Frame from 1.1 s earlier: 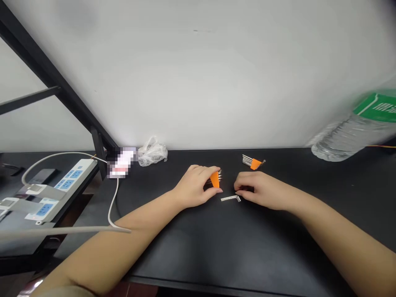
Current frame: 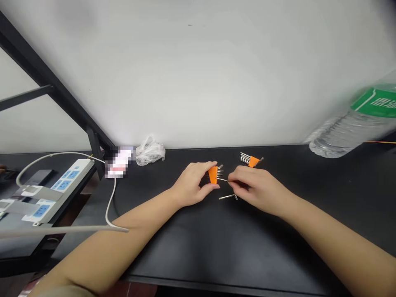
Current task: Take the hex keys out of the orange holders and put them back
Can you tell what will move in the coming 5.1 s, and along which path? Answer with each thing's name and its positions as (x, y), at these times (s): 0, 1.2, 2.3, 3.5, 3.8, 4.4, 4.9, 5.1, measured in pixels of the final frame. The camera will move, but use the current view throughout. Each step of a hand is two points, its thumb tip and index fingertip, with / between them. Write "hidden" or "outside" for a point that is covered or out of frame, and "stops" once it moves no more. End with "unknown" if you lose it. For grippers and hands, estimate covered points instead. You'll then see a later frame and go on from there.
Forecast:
thin silver hex key: (228, 196) (228, 196) (228, 192) (222, 179) (220, 177) (218, 178) hidden hidden
left hand: (218, 187)/(217, 164) (220, 188)/(217, 164) (213, 181)/(219, 177) (216, 184)/(220, 166) (218, 185)/(221, 165) (217, 184)/(218, 164) (215, 183)/(220, 168) (214, 183)/(221, 179)
right hand: (235, 184)/(232, 188) (227, 180)/(226, 184) (238, 190)/(237, 196) (233, 183)/(228, 186) (227, 180)/(220, 181) (224, 183)/(217, 185) (237, 194)/(233, 193) (241, 199)/(241, 204)

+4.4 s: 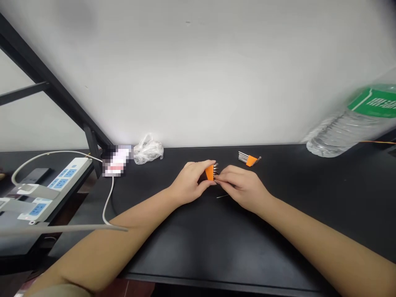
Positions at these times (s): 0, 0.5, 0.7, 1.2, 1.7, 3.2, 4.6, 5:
orange hex key holder: (210, 172) (209, 174) (209, 169) (210, 175) (210, 175) (209, 169) (196, 168) (192, 167)
orange hex key holder: (251, 161) (251, 161) (251, 161) (251, 161) (251, 161) (251, 161) (227, 181) (219, 191)
tiny silver hex key: (222, 196) (222, 196) (223, 196) (222, 179) (219, 182) hidden hidden hidden
bunch of silver hex keys: (243, 157) (243, 157) (243, 157) (243, 157) (243, 157) (243, 157) (218, 176) (214, 191)
left hand: (214, 183)/(215, 163) (212, 182)/(217, 167) (211, 182)/(218, 178) (214, 183)/(218, 165) (214, 184)/(218, 166) (208, 169)/(211, 157) (196, 166)/(198, 162) (216, 196)/(218, 186)
right hand: (221, 182)/(214, 184) (234, 192)/(230, 192) (237, 198)/(238, 203) (234, 186)/(232, 188) (231, 187)/(226, 189) (218, 190)/(207, 168) (234, 187)/(222, 180) (227, 188)/(220, 191)

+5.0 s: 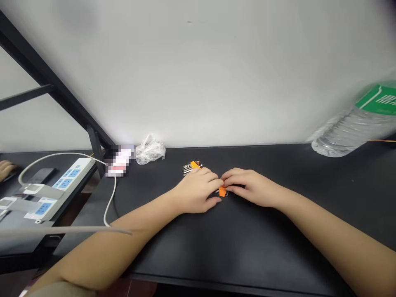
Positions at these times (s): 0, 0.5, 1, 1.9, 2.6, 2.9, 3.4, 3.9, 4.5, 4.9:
orange hex key holder: (222, 191) (220, 187) (219, 191) (222, 183) (219, 182) stops
bunch of silver hex keys: (217, 191) (215, 192) (213, 193) (212, 183) (227, 178) (229, 176) (237, 184) (237, 188) (236, 185) (230, 183)
left hand: (219, 196)/(221, 186) (222, 190)/(218, 189) (220, 183)/(220, 188) (231, 198)/(222, 179) (225, 195)/(215, 181) (222, 194)/(213, 181) stops
right hand: (230, 188)/(223, 191) (227, 186)/(219, 185) (225, 185)/(222, 189) (224, 175)/(225, 186) (229, 165)/(235, 179) (233, 161)/(241, 173) (233, 167)/(245, 176) (233, 171)/(243, 177) (251, 184)/(231, 174) (246, 184)/(235, 179)

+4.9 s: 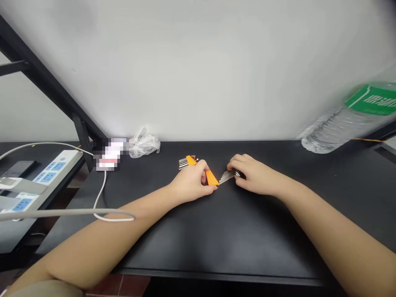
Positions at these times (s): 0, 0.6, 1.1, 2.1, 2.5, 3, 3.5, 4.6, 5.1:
orange hex key holder: (212, 178) (209, 173) (208, 171) (212, 175) (211, 175) (211, 175) (210, 174) (213, 177) (212, 177)
bunch of silver hex keys: (228, 177) (226, 163) stops
large silver hex key: hidden (222, 180) (223, 172) (216, 180) stops
left hand: (216, 189)/(209, 177) (212, 183)/(208, 170) (212, 181)/(207, 167) (213, 185)/(212, 169) (212, 185)/(212, 170) (213, 185)/(211, 170) (212, 185)/(211, 171) (213, 186)/(214, 175) (214, 187)/(215, 174)
right hand: (240, 179)/(230, 174) (237, 182)/(233, 183) (238, 174)/(233, 176) (236, 176)/(233, 178) (238, 179)/(236, 182) (237, 176)/(237, 178) (237, 176)/(234, 179) (230, 185)/(222, 178) (235, 174)/(228, 172)

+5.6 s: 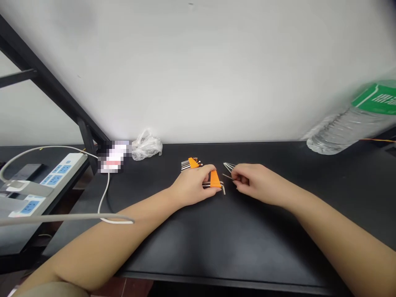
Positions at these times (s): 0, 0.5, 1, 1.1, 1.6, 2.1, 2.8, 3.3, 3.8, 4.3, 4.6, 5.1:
silver hex key: hidden hidden hidden hidden (231, 171) (228, 175) (224, 179) (224, 179) (223, 182) hidden hidden hidden
right hand: (240, 184)/(240, 186) (238, 183)/(233, 185) (238, 183)/(233, 186) (238, 185)/(230, 187) (236, 176)/(236, 177) (239, 179)/(239, 182) (238, 183)/(237, 187) (236, 182)/(231, 186) (226, 181)/(224, 182) (242, 171)/(240, 172) stops

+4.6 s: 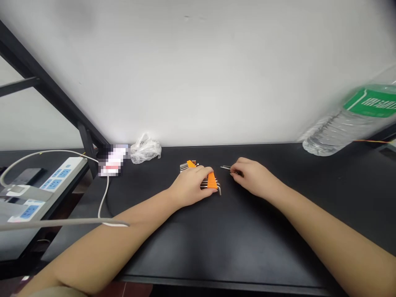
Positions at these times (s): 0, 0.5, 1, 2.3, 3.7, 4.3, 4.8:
thin silver hex key: (226, 168) (226, 171) (218, 178) (216, 176) hidden hidden hidden
right hand: (236, 175)/(235, 177) (237, 173)/(236, 177) (230, 181)/(226, 184) (227, 177)/(218, 178) (244, 172)/(241, 175) (240, 169)/(238, 174) (237, 179)/(227, 183)

